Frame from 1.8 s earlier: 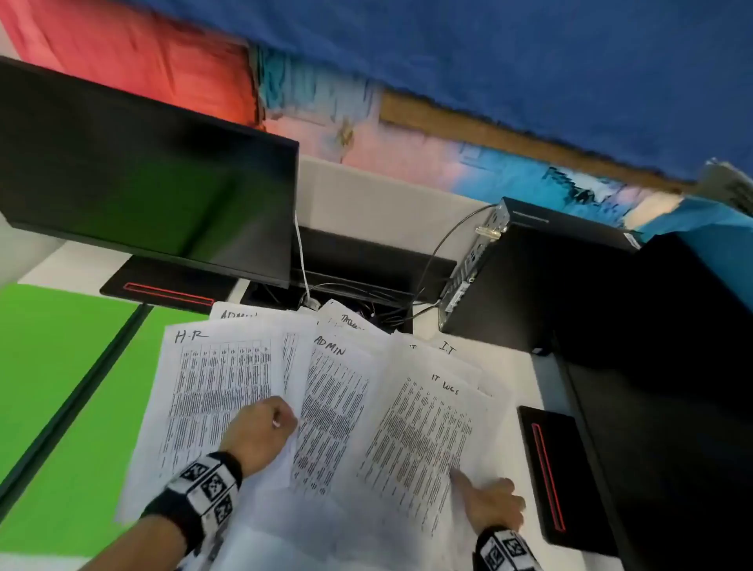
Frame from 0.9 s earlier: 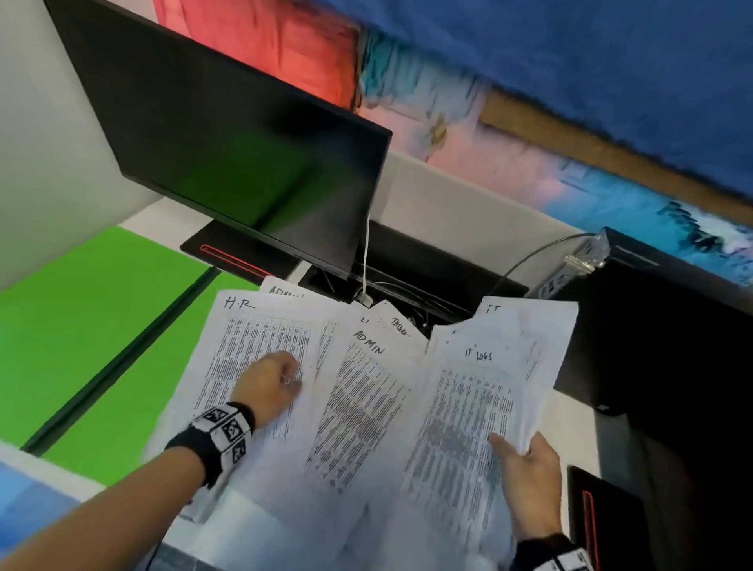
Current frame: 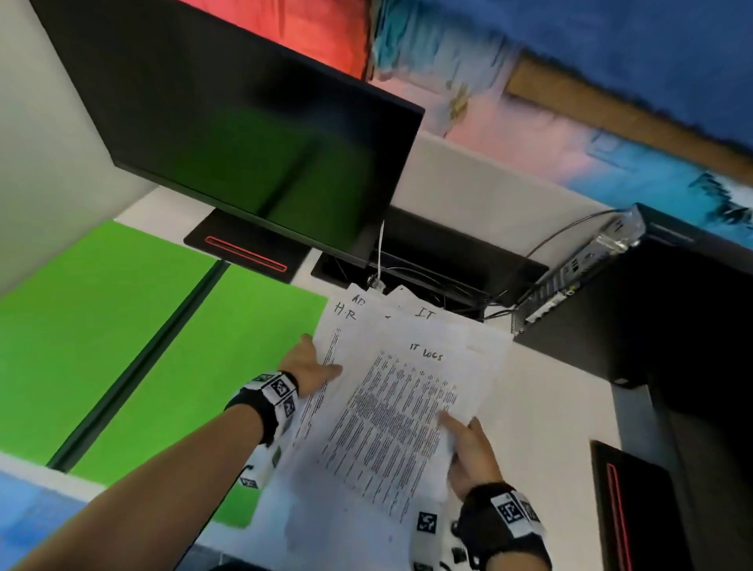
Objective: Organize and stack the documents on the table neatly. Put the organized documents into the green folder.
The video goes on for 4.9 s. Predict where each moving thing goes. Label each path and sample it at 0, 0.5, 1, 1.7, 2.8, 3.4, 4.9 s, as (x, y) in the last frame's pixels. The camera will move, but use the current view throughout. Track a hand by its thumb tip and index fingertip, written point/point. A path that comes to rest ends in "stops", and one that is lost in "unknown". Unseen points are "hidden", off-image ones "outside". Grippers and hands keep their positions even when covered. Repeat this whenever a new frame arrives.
stack of printed documents: (388, 424) (398, 396) (465, 302) (422, 300) (438, 278) (420, 313) (467, 311)
left hand: (340, 368)/(310, 348) (362, 352)/(335, 336) (428, 321)/(417, 276) (384, 284)/(363, 251) (329, 246)/(327, 236) (362, 269)/(365, 263) (394, 336)/(397, 293)
right hand: (429, 407)/(453, 406) (424, 394)/(433, 395) (474, 341)/(489, 316) (470, 301)/(476, 283) (522, 321)/(526, 306) (486, 339)/(507, 303) (495, 355)/(479, 350)

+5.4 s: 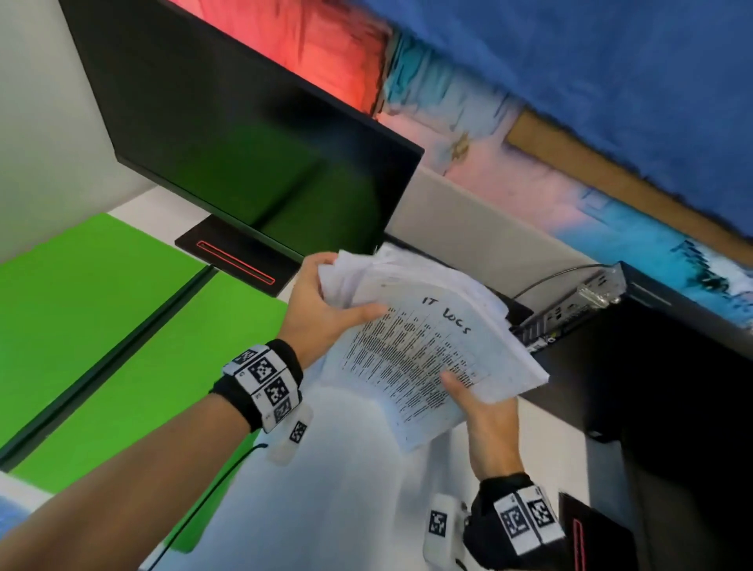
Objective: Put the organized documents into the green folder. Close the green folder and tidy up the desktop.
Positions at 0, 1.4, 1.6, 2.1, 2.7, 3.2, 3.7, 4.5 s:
stack of printed documents: (418, 347) (420, 341) (406, 361) (422, 357) (416, 350) (403, 346) (393, 345) (396, 343)
left hand: (388, 312)/(345, 264) (352, 306)/(343, 283) (363, 320)/(340, 295) (376, 294)/(366, 293) (368, 286)/(361, 292) (354, 279)/(353, 283) (338, 272)/(335, 288) (345, 299)/(347, 294)
right hand: (445, 379)/(465, 346) (477, 392)/(494, 376) (459, 409)/(479, 386) (475, 377)/(506, 366) (516, 375)/(517, 362) (473, 389)/(501, 366) (471, 389)/(507, 363) (475, 380)/(480, 374)

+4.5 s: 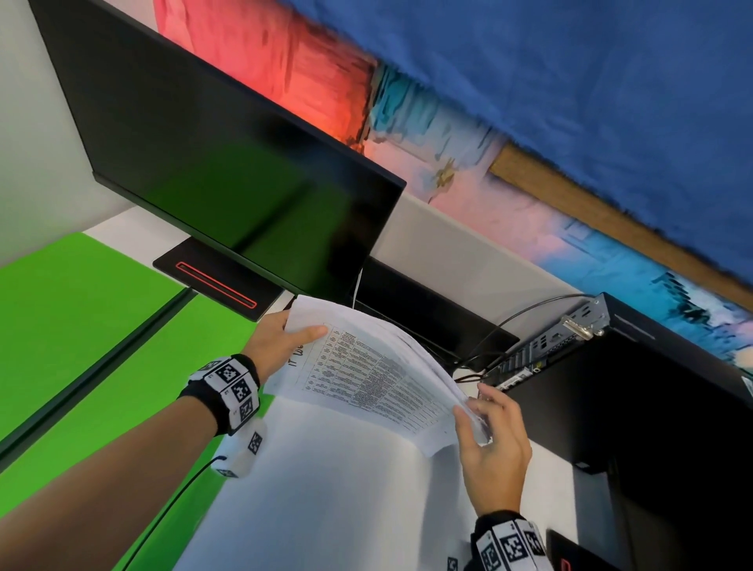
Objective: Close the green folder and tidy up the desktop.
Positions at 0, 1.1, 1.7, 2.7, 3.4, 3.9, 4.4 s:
stack of printed documents: (376, 377) (382, 390) (395, 409) (177, 406) (169, 421) (207, 431) (207, 431)
green folder: (94, 379) (94, 379) (94, 379) (94, 379) (115, 393) (136, 410) (114, 384)
left hand: (326, 329)/(328, 323) (332, 340)/(332, 319) (375, 321)/(367, 319) outside outside (6, 362)/(70, 386) (84, 437)/(109, 362)
right hand: (458, 416)/(463, 409) (443, 434)/(458, 412) (438, 386)/(428, 385) (227, 427)/(221, 425) (217, 418)/(254, 437) (243, 399)/(225, 420) (244, 397)/(219, 418)

